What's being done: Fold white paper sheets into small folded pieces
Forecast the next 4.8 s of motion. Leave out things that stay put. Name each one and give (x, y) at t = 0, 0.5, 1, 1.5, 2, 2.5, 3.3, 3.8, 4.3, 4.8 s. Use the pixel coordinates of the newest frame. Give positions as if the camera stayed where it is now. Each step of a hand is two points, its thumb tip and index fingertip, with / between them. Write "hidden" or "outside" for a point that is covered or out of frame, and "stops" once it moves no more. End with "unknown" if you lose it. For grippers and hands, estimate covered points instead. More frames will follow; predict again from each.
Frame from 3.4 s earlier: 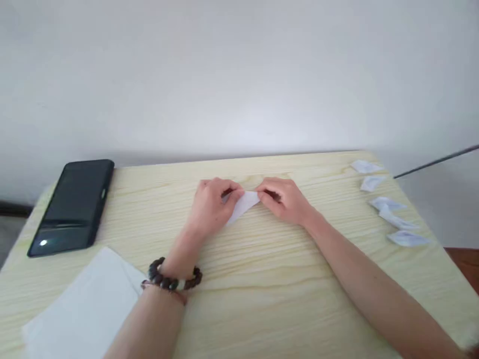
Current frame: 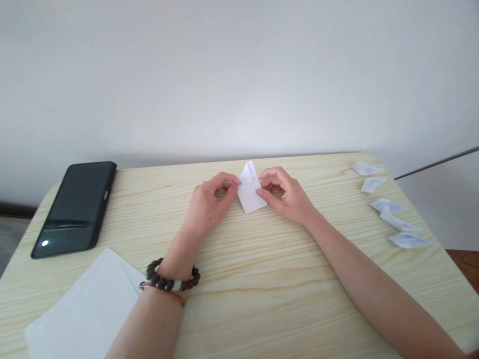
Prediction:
partly folded white paper: (250, 189) (241, 177) (241, 181) (242, 177) stops
left hand: (237, 188)/(240, 186) (241, 187)/(243, 183) (242, 193)/(246, 190) (241, 191)/(244, 186) (241, 195)/(248, 184) (243, 198)/(254, 189) stops
right hand: (259, 193)/(259, 181) (266, 193)/(253, 186) (255, 192)/(251, 193) (260, 184)/(257, 189) (260, 182)/(263, 186) stops

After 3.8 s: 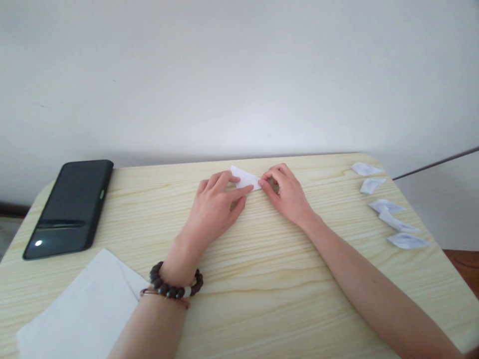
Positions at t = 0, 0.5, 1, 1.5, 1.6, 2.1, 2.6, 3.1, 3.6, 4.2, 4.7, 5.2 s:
partly folded white paper: (245, 179) (244, 177) (245, 178) (246, 179) (246, 179) (248, 180) (251, 181) (251, 181) (252, 182) (249, 187) (248, 191) (245, 207)
left hand: (243, 197)/(253, 189) (242, 198)/(253, 189) (243, 198)/(255, 189) (242, 198)/(254, 190) (243, 198)/(254, 190) (239, 198)/(249, 194) (244, 199)/(252, 196) (246, 200)/(252, 199) (245, 200)/(253, 200) (244, 194)/(245, 178) (245, 197)/(243, 179) (243, 216)/(241, 196)
right hand: (261, 181)/(262, 183) (261, 181)/(263, 182) (262, 181)/(263, 183) (263, 187)/(259, 178) (267, 187)/(259, 177) (271, 183)/(262, 169) (258, 190)/(258, 172) (260, 191)/(255, 172) (277, 185)/(255, 169) (253, 195)/(250, 179) (255, 193)/(250, 181) (257, 205)/(250, 191)

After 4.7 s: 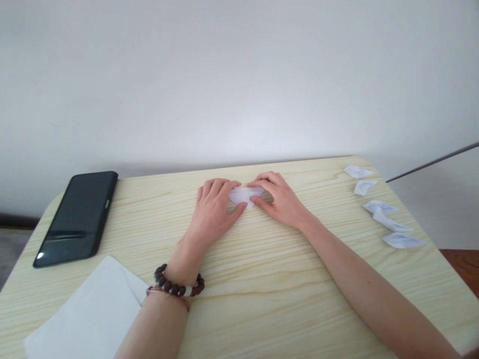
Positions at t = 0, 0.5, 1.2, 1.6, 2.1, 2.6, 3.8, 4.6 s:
partly folded white paper: (245, 196) (243, 213) (241, 237) (247, 239) (249, 239) (253, 245) (255, 257) (240, 239)
left hand: (243, 203)/(240, 186) (242, 221)/(239, 202) (238, 242)/(234, 235) (242, 239)/(242, 238) (249, 257)/(240, 237) (253, 258)/(240, 288) (254, 261)/(252, 277) (229, 233)/(229, 231)
right hand: (252, 198)/(247, 187) (254, 210)/(247, 196) (255, 246)/(258, 242) (252, 251)/(263, 270) (255, 257)/(262, 271) (260, 272)/(258, 278) (261, 260)/(275, 272) (256, 235)/(250, 224)

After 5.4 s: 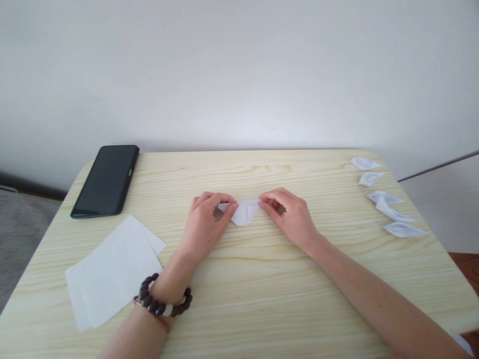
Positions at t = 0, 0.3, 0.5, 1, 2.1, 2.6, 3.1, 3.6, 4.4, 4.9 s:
partly folded white paper: (244, 211) (244, 212) (245, 210) (246, 212) (244, 211) (245, 212) (244, 216) (243, 219) (231, 219) (244, 215)
left hand: (234, 204)/(235, 205) (233, 205)/(235, 203) (236, 207)/(241, 198) (237, 209)/(243, 201) (235, 208)/(240, 199) (238, 209)/(242, 205) (239, 214)/(237, 212) (229, 222)/(235, 214) (218, 237)/(223, 220) (235, 234)/(236, 216)
right hand: (262, 204)/(260, 202) (260, 206)/(258, 205) (262, 204)/(259, 208) (260, 205)/(254, 204) (263, 204)/(262, 206) (257, 211)/(253, 204) (257, 213)/(249, 211) (258, 217)/(248, 212) (270, 220)/(258, 214) (260, 225)/(257, 205)

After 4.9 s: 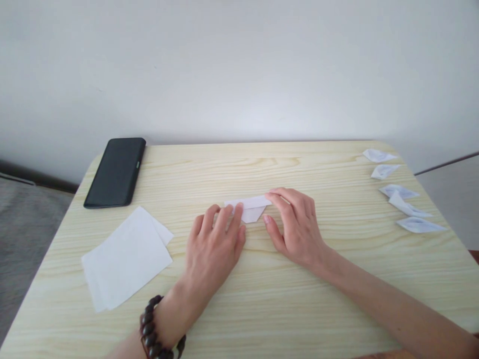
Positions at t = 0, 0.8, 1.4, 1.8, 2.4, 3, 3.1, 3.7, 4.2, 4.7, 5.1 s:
partly folded white paper: (250, 206) (252, 206) (248, 199) (248, 199) (248, 195) (250, 200) (250, 201) (249, 199) (253, 199) stops
left hand: (241, 226)/(242, 207) (242, 223)/(241, 203) (241, 201)/(236, 182) (241, 198)/(244, 191) (239, 198)/(239, 188) (245, 199)/(244, 193) (245, 201)/(244, 194) (243, 193)/(240, 191) (247, 199)/(243, 195) (248, 202)/(244, 198) (247, 200)/(245, 199)
right hand: (266, 217)/(263, 197) (272, 213)/(264, 202) (260, 199)/(260, 195) (257, 199)/(256, 197) (265, 198)/(265, 186) (261, 202)/(259, 198) (261, 201)/(260, 199) (261, 200)/(259, 198) (263, 198)/(262, 197) (263, 196)/(262, 198) (263, 198)/(264, 200)

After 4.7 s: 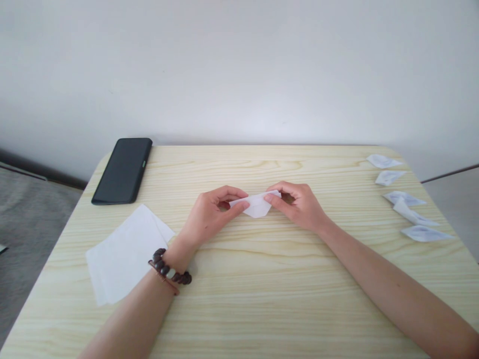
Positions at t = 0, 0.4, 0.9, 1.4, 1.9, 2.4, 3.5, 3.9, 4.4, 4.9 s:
partly folded white paper: (256, 203) (256, 204) (256, 198) (253, 196) stops
left hand: (250, 203)/(247, 199) (249, 202)/(247, 200) (248, 202)/(244, 193) (239, 200)/(247, 199) (243, 201)/(246, 199) (237, 201)/(236, 201) (241, 200)/(243, 199) (240, 198)/(243, 195) stops

